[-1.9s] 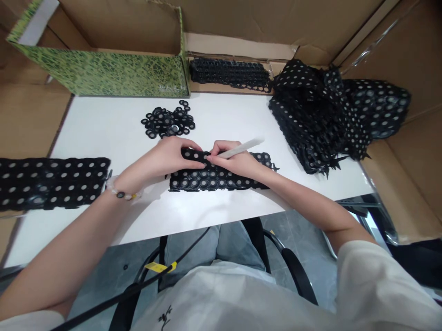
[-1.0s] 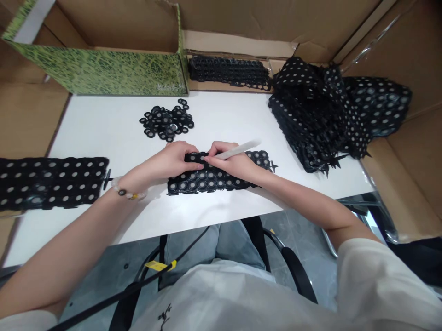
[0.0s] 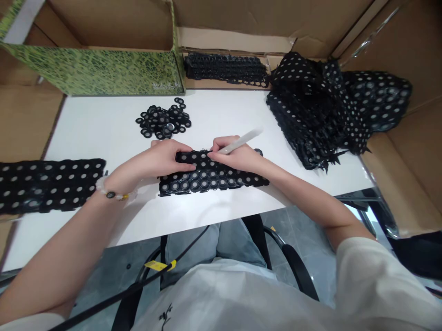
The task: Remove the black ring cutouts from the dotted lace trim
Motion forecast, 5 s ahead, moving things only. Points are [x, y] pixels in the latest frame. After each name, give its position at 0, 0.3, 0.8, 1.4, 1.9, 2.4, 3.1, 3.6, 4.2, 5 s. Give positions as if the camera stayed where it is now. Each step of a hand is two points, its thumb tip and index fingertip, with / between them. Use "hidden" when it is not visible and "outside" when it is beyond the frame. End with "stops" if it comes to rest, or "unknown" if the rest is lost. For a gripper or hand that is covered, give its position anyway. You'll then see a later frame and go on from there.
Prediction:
black dotted lace strip: [211, 175] [210, 176] [209, 175] [209, 175] [203, 172] [201, 176] [200, 177] [196, 175] [196, 177] [191, 178]

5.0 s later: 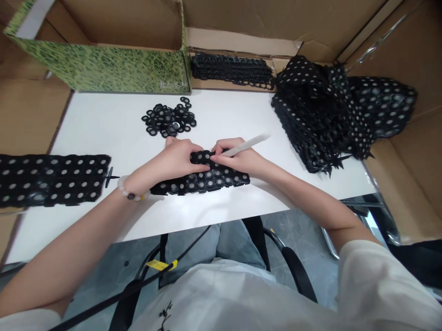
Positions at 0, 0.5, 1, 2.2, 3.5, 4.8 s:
black dotted lace strip: [195, 177] [194, 177] [192, 174] [188, 174] [185, 176] [183, 178]
white pen-shaped craft knife: [244, 146] [244, 145] [246, 143] [237, 152] stops

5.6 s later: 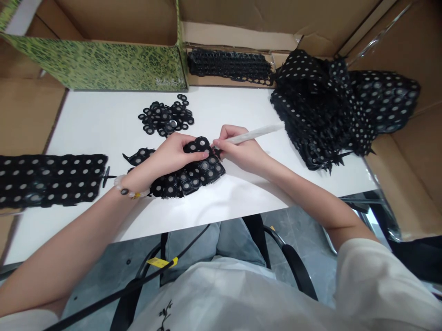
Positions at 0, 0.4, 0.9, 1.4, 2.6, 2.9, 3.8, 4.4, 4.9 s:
black dotted lace strip: [180, 175] [179, 175] [180, 173] [182, 173] [183, 170] [188, 167] [186, 164] [188, 166] [191, 163]
white pen-shaped craft knife: [249, 136] [242, 145] [255, 131] [233, 124] stops
left hand: [209, 155]/[200, 158] [210, 155]/[197, 159] [208, 148]/[193, 154] [207, 149]/[204, 146] [183, 131]/[179, 146] [190, 137]/[185, 151] [161, 114]/[162, 120] [205, 146]/[195, 154] [174, 126]/[174, 133]
right hand: [210, 141]/[223, 148] [207, 147]/[221, 153] [232, 124]/[232, 127] [212, 144]/[213, 149] [212, 135]/[224, 143] [213, 142]/[219, 137] [225, 140]/[224, 139] [213, 151]/[217, 149] [221, 144]/[221, 141]

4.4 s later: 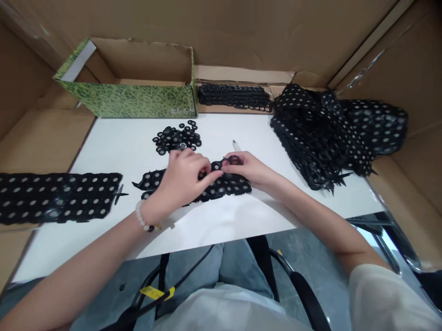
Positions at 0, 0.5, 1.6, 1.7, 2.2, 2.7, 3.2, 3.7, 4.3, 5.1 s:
black dotted lace strip: [197, 184] [199, 181] [202, 184] [202, 183] [203, 185] [204, 182] [212, 188] [213, 190] [215, 189] [217, 184]
left hand: [213, 166]/[203, 172] [186, 147]/[185, 153] [172, 135]/[175, 134] [181, 139]/[183, 137] [208, 163]/[204, 170] [194, 147]/[194, 143] [218, 174]/[214, 174] [218, 173]/[209, 181] [219, 173]/[206, 180] [175, 136]/[166, 149]
right hand: [220, 170]/[224, 169] [227, 164]/[227, 161] [230, 171]/[222, 167] [230, 172]/[221, 167] [231, 172]/[220, 167] [236, 172]/[222, 166] [220, 177]/[221, 178] [218, 176]/[220, 182] [222, 176]/[215, 177] [222, 175]/[218, 176]

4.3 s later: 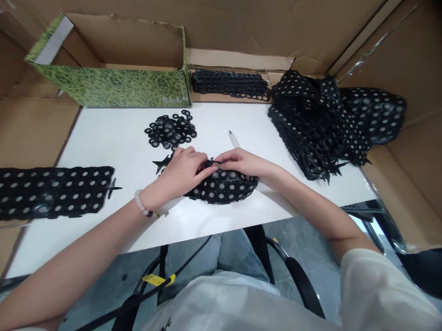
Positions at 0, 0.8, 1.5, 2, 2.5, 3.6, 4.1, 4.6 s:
black dotted lace strip: [211, 182] [213, 177] [217, 173] [215, 174] [215, 174] [227, 184] stops
left hand: [214, 165]/[201, 173] [167, 127]/[159, 141] [176, 133]/[173, 144] [166, 125]/[168, 125] [151, 171]/[134, 158] [210, 165]/[207, 162] [212, 171]/[195, 171] [192, 153]/[190, 163]
right hand: [218, 168]/[211, 169] [218, 167]/[214, 168] [224, 169]/[223, 169] [223, 169]/[221, 169] [223, 169]/[221, 169] [226, 169]/[227, 170] [218, 168]/[210, 167] [219, 166]/[221, 172]

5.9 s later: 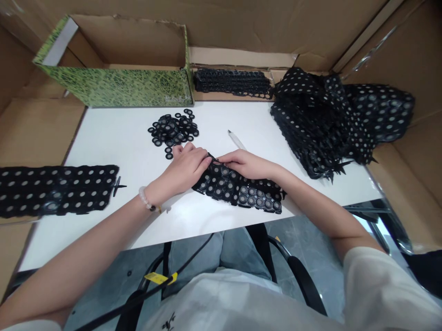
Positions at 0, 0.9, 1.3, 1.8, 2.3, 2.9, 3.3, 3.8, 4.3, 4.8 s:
left hand: [213, 159]/[203, 169] [208, 158]/[201, 167] [206, 156]/[201, 165] [212, 165]/[204, 171] [206, 157]/[201, 165] [169, 125]/[172, 133] [171, 128]/[172, 122] [181, 130]/[183, 129] [215, 165]/[201, 172] [211, 161]/[204, 169]
right hand: [225, 166]/[212, 174] [225, 165]/[210, 172] [229, 165]/[215, 165] [213, 161]/[217, 168] [220, 158]/[222, 164] [222, 156]/[225, 163] [218, 160]/[217, 164] [221, 164]/[211, 161] [215, 169]/[209, 168] [215, 167]/[213, 168]

